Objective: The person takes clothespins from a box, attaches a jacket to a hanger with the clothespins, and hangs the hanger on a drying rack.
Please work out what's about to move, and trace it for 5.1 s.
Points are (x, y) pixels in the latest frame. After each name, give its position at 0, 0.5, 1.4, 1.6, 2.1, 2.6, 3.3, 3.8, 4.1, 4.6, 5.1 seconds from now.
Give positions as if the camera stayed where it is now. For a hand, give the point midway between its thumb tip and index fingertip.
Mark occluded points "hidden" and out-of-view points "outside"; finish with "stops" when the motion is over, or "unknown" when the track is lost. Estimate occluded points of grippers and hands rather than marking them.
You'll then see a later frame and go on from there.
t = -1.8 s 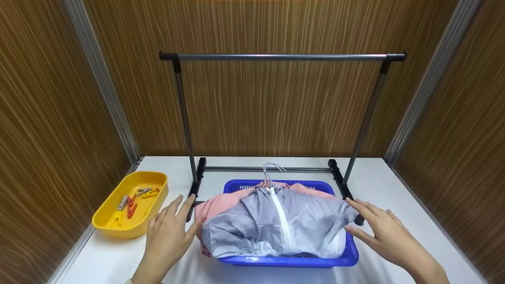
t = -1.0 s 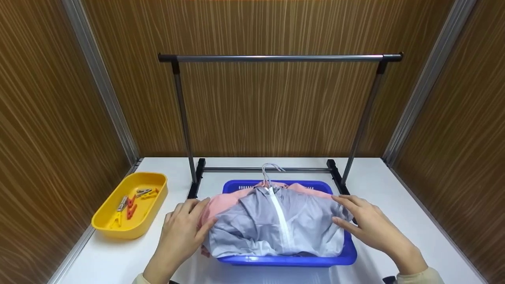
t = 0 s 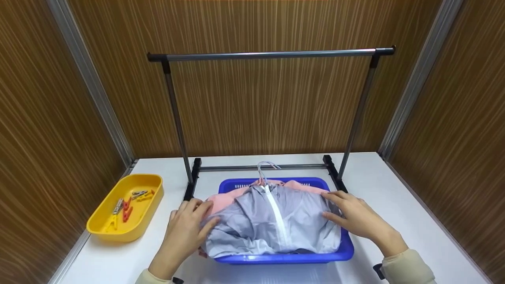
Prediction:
left hand: (220, 209) (221, 212) (220, 214) (219, 214) (216, 213) (217, 209) (216, 204) stops
right hand: (325, 201) (325, 200) (329, 198) (329, 198) (330, 198) (335, 196) (339, 195) (334, 195) (333, 195) (336, 195) (338, 195)

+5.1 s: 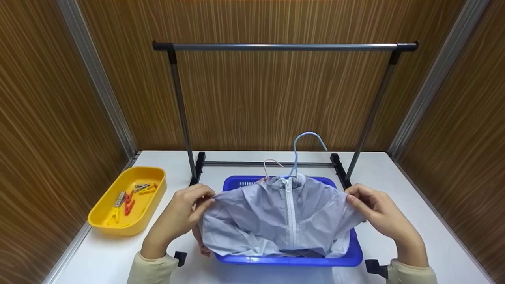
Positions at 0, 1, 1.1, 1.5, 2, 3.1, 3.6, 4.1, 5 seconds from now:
left hand: (220, 199) (222, 200) (221, 200) (205, 193) (160, 176) (155, 186) (155, 190) (155, 196) (156, 195)

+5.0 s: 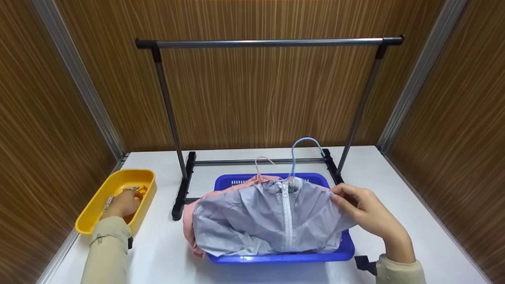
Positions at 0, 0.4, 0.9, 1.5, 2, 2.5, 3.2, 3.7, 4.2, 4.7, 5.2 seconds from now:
yellow clothespin: hidden hidden hidden (131, 198) (130, 193) (133, 186) (137, 183) (146, 182) (170, 183) (195, 192) (211, 200)
left hand: (146, 198) (146, 199) (143, 201) (138, 196) (137, 192) (139, 185) (143, 179) (152, 178) (174, 183) (198, 190) (212, 196)

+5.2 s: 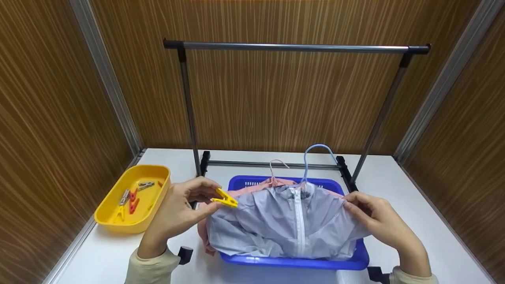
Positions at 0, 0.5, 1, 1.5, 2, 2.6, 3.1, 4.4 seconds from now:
yellow clothespin: (226, 200) (232, 194) (242, 195) (245, 195) (246, 197) (248, 200) stops
left hand: (226, 196) (230, 193) (241, 196) (245, 195) (246, 198) (248, 199) (248, 199) (255, 192)

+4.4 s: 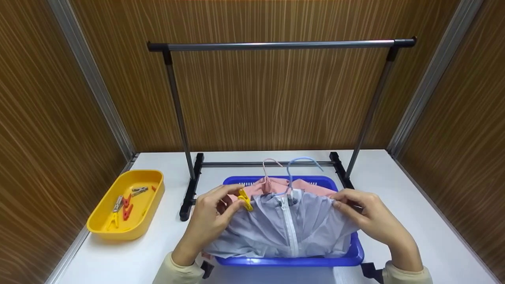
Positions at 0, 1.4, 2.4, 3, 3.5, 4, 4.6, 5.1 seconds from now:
left hand: (249, 193) (246, 191) (233, 186) (223, 180) (214, 180) (201, 179) (189, 179) (182, 182)

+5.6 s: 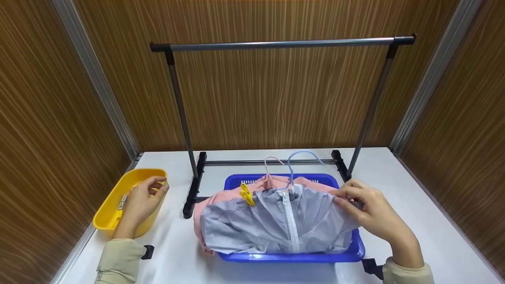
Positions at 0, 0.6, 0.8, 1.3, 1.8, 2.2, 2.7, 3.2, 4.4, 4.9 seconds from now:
yellow clothespin: (117, 217) hidden hidden hidden hidden hidden hidden hidden hidden (132, 191)
left hand: (172, 181) (162, 182) (160, 182) (153, 182) (147, 184) (147, 189) (144, 199) (133, 209) unknown

